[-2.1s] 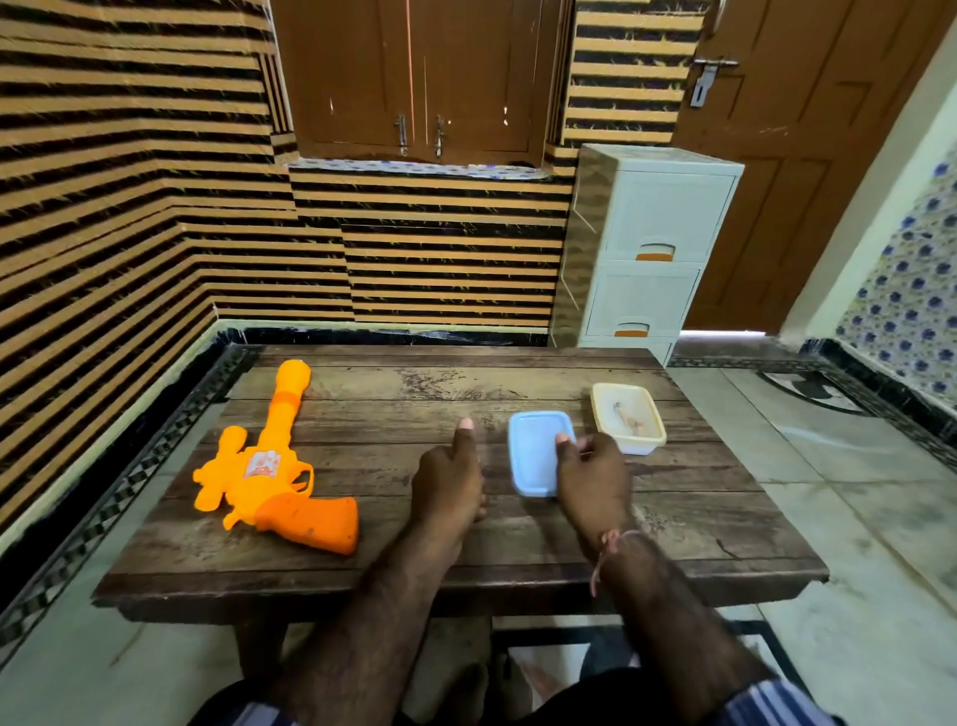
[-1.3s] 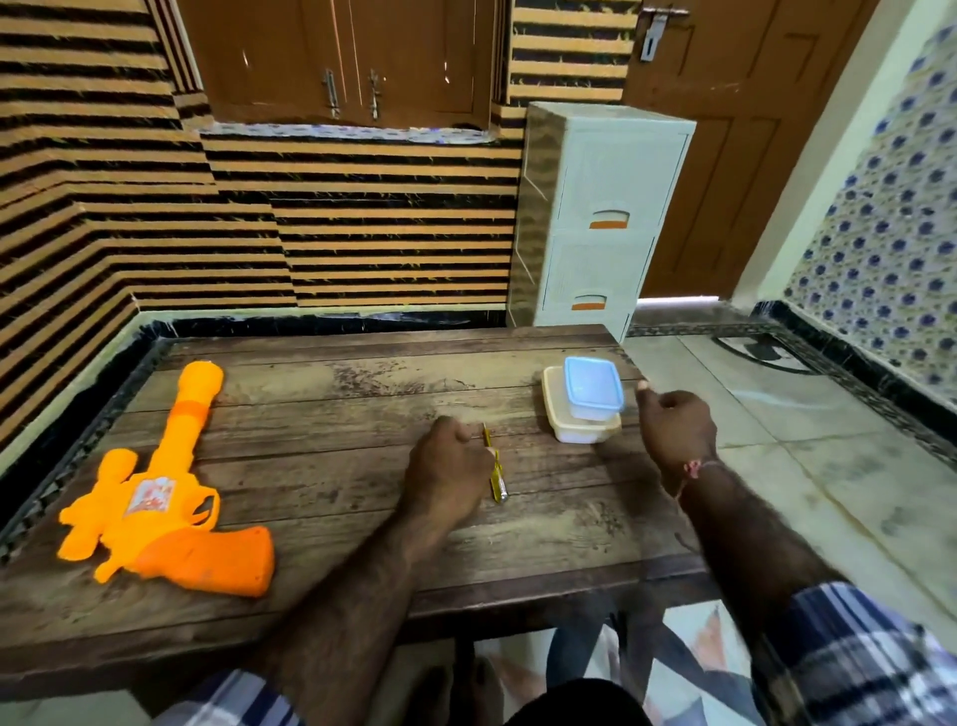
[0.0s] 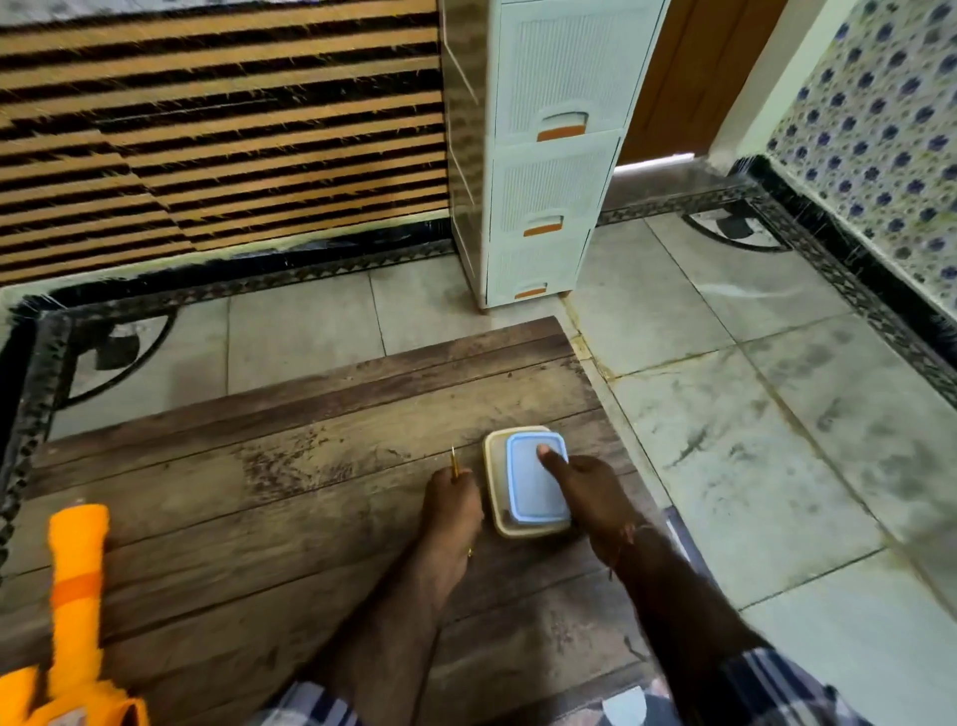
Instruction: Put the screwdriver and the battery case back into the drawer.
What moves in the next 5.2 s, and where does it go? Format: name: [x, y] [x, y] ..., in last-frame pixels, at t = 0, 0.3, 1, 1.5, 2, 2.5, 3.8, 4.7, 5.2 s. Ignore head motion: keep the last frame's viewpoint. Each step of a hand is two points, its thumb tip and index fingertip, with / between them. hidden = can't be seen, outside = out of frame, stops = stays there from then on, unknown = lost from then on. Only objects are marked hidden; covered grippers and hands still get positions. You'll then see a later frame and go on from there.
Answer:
small container with blue lid: [537, 477] [537, 481] [684, 335] outside outside outside outside outside outside
cream-lidded plastic container: [520, 485] [528, 487] [674, 326] outside outside outside outside outside outside
yellow screwdriver: [459, 501] [475, 500] [516, 299] [716, 75] outside outside outside outside outside
left hand: [472, 465]/[484, 483] [521, 455]/[517, 482] [658, 278]/[598, 316] outside/[759, 112] outside outside outside outside outside
right hand: [539, 448]/[538, 475] [525, 456]/[536, 469] [723, 209]/[702, 277] outside/[881, 57] outside outside outside outside outside

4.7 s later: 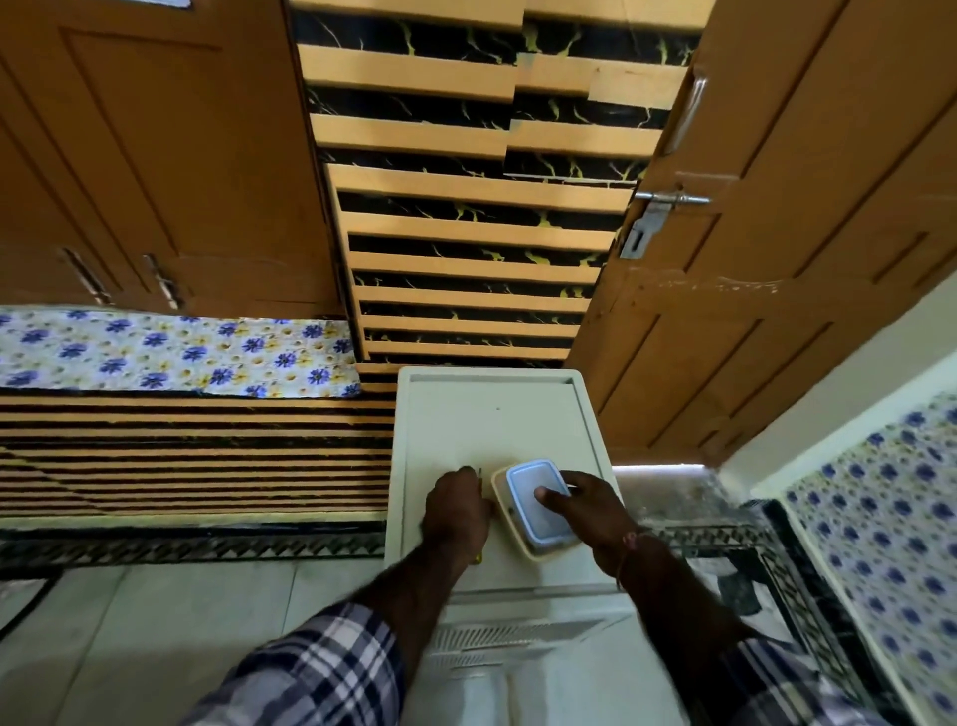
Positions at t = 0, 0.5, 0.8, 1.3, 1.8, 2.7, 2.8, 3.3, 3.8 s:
white ribbed drawer flap with orange handle: [501, 636] [501, 636] [501, 636] [501, 630] [505, 679] [528, 647] [529, 637] [521, 634] [521, 634]
left hand: [484, 498]/[475, 494] [467, 540]/[472, 518] [500, 696]/[497, 679] outside/[493, 660] outside [516, 694]/[511, 669] [516, 671]/[501, 633] [511, 610]/[489, 607] [496, 536]/[486, 501]
right hand: [534, 492]/[542, 485] [577, 502]/[592, 509] [629, 649]/[632, 661] outside/[541, 671] outside [557, 677]/[570, 673] [554, 658]/[577, 644] [573, 574]/[593, 563] [541, 507]/[550, 512]

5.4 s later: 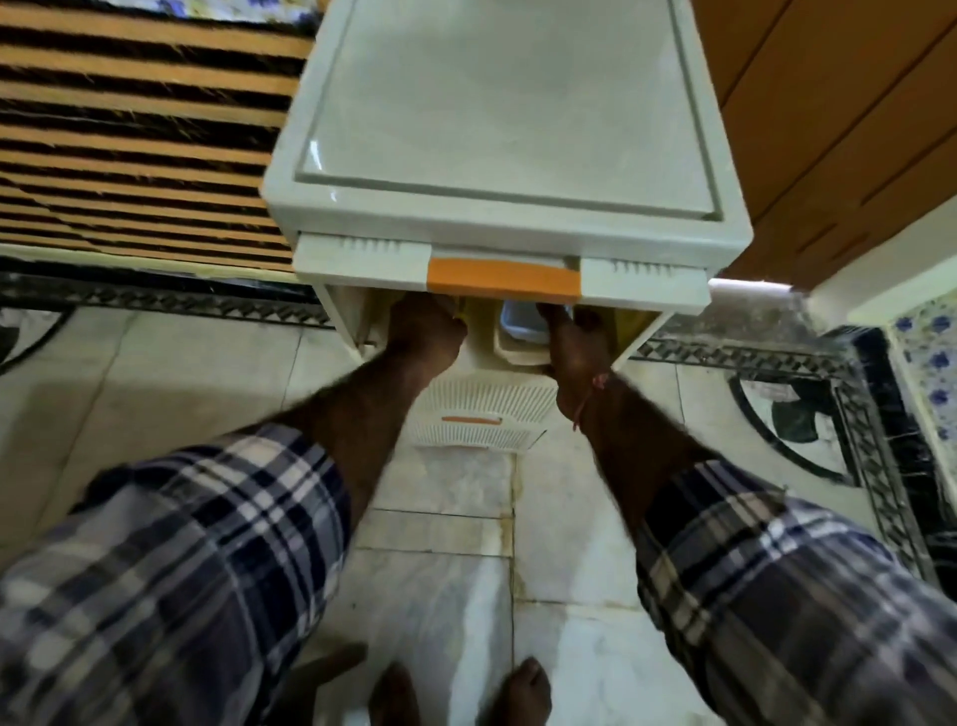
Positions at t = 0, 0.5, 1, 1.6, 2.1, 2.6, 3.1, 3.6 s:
white ribbed drawer flap with orange handle: [501, 274] [501, 274] [501, 274] [500, 272] [501, 341] [494, 391] [495, 323] [489, 310]

